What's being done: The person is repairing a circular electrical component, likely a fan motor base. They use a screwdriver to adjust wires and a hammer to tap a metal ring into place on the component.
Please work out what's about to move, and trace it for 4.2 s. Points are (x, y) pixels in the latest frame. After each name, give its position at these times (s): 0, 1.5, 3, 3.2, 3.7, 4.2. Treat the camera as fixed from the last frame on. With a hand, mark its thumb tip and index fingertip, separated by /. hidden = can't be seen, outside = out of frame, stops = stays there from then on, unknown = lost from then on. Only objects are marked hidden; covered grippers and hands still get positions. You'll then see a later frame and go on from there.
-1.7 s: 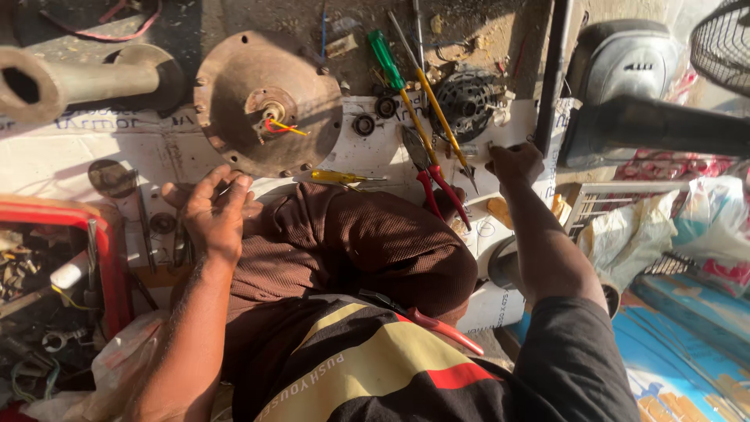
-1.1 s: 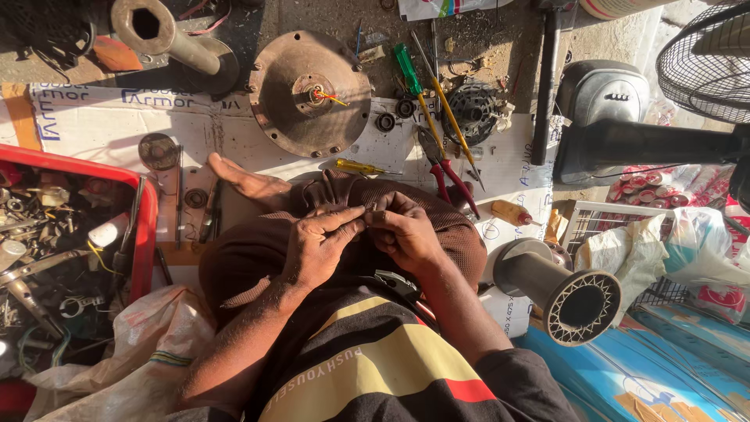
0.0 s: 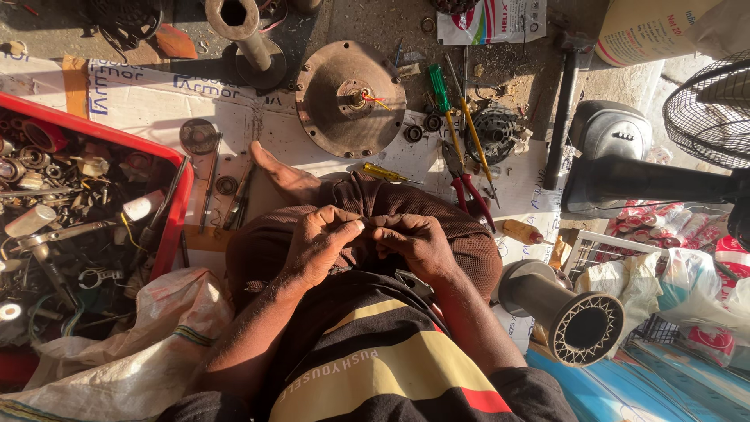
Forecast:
left hand: (356, 224)/(357, 224) (326, 158)/(317, 151) (325, 158)/(323, 154) stops
right hand: (379, 232)/(372, 225) (416, 139)/(417, 129) (404, 132)/(403, 124) (404, 132)/(404, 124) (405, 135)/(405, 126) (399, 129)/(404, 125)

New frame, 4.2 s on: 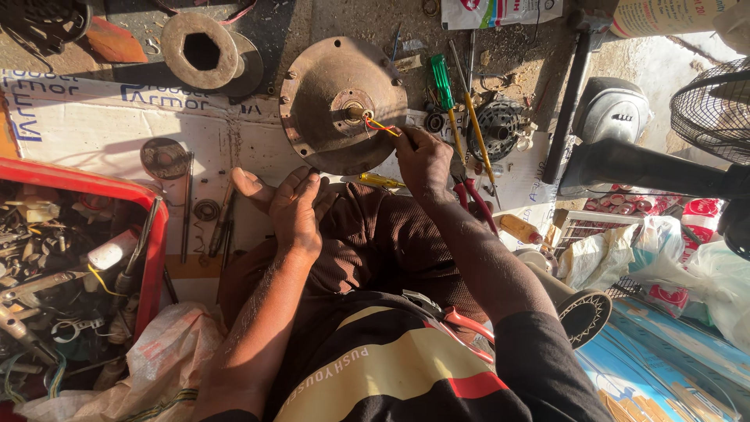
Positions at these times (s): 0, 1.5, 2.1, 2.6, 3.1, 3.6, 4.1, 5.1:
long yellow screwdriver with green handle: (452, 118) (452, 118) (462, 85) (705, 162) (705, 205) (597, 163) (545, 144) (540, 145)
left hand: (314, 174)/(309, 166) (316, 172)/(313, 167) (314, 173)/(313, 167) (356, 211)/(357, 193) (409, 256)/(427, 254) (517, 159)/(532, 131) (487, 143)/(500, 119) (495, 145)/(498, 120)
right hand: (396, 134)/(400, 127) (402, 127)/(405, 133) (461, 77)/(467, 75) outside outside (687, 202)/outside (620, 185)/(743, 188) (612, 185)/(722, 190)

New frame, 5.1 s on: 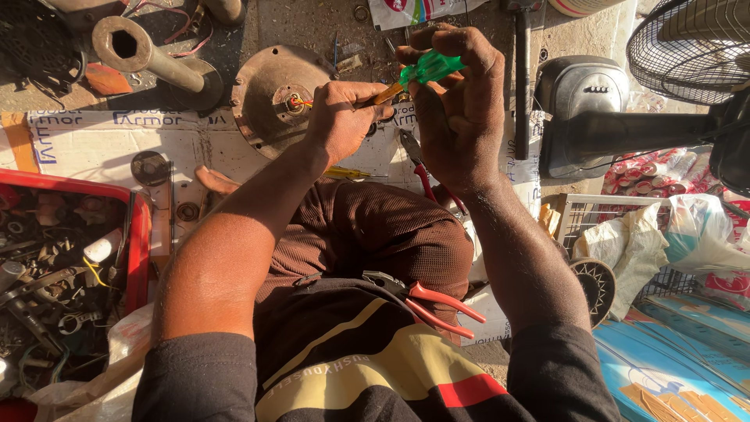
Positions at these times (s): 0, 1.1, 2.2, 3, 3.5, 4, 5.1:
round metal fan motor with shaft and wires: (282, 101) (318, 121) (276, 113) (268, 122) (273, 125) (275, 133) (336, 130)
long yellow screwdriver with green handle: (398, 87) (401, 110) (343, 202) (339, 237) (320, 211) (313, 180) (386, 133)
left hand: (391, 109)/(392, 89) (265, 124)/(254, 128) (284, 106)/(233, 75) (275, 113)/(219, 78) (272, 96)/(227, 87) (282, 124)/(244, 115) (369, 177)/(357, 143)
right hand: (416, 84)/(442, 44) (454, 101)/(461, 64) (408, 252)/(400, 235) (394, 292)/(399, 264) (385, 301)/(389, 292) (377, 293)/(375, 278) (399, 174)/(411, 171)

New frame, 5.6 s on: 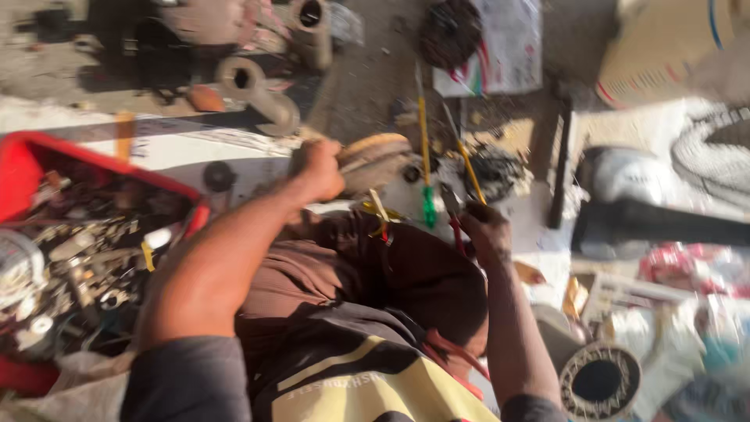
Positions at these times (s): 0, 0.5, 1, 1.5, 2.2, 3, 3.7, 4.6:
round metal fan motor with shaft and wires: (370, 165) (380, 163) (372, 163) (376, 166) (367, 166) (353, 162) (338, 184) (335, 183)
left hand: (337, 175)/(339, 159) (374, 175)/(370, 136) (367, 172)/(360, 133) (373, 179)/(359, 136) (361, 171)/(348, 128) (344, 158)/(322, 122) (322, 180)/(285, 175) (318, 181)/(306, 181)
right hand: (469, 220)/(471, 211) (510, 231)/(511, 229) (495, 241)/(495, 232) (492, 231)/(495, 222) (477, 183)/(474, 176) (383, 187)/(384, 180) (383, 177)/(383, 171) (383, 166)/(394, 169)

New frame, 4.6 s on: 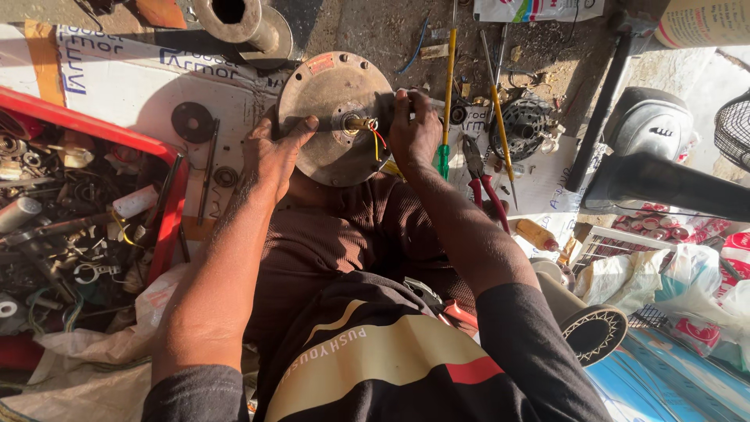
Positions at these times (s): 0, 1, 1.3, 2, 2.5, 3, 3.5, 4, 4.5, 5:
round metal fan motor with shaft and wires: (337, 118) (338, 112) (338, 111) (328, 110) (325, 131) (323, 140) (320, 101) (347, 86) stops
long yellow screwdriver with green handle: (449, 96) (449, 96) (449, 96) (449, 96) (468, 130) (739, 243) (456, 233) (435, 234) (423, 234) (438, 231)
left hand: (316, 118)/(297, 112) (318, 115)/(298, 119) (317, 113)/(296, 109) (309, 115)/(297, 110) (314, 149)/(323, 142) (319, 168)/(298, 137) (313, 119)/(283, 77) (341, 99)/(297, 21) (329, 92)/(294, 7) (332, 94)/(294, 13)
right hand: (397, 92)/(408, 95) (398, 92)/(407, 96) (396, 97)/(403, 105) (402, 160)/(436, 141) (477, 173)/(469, 169) (694, 280)/(683, 265) (494, 291)/(500, 267) (472, 284)/(466, 264) (465, 285)/(459, 264) (480, 271)/(472, 252)

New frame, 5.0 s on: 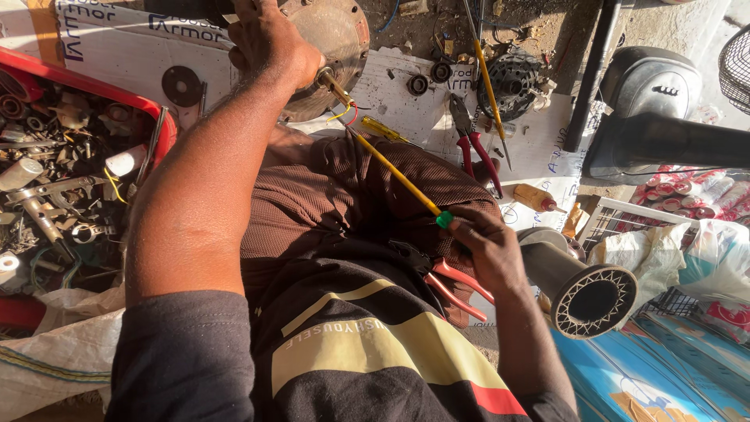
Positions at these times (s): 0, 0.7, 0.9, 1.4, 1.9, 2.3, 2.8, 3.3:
round metal fan motor with shaft and wires: (319, 54) (322, 53) (323, 49) (317, 60) (315, 69) (309, 61) (303, 67) (297, 73)
long yellow screwdriver with green handle: (410, 186) (401, 192) (416, 181) (401, 192) (394, 198) (405, 191) (391, 207) (376, 200)
left hand: (308, 63)/outside (316, 58)/outside (314, 57)/(262, 2) (314, 59)/(266, 4) (311, 61)/(256, 5) (312, 55)/(252, 4) unknown
right hand: (454, 224)/(448, 210) (433, 234)/(431, 211) (446, 226)/(444, 207) (424, 228)/(427, 211) (411, 267)/(416, 231) (433, 268)/(451, 244) (421, 258)/(424, 247) (435, 282)/(417, 250)

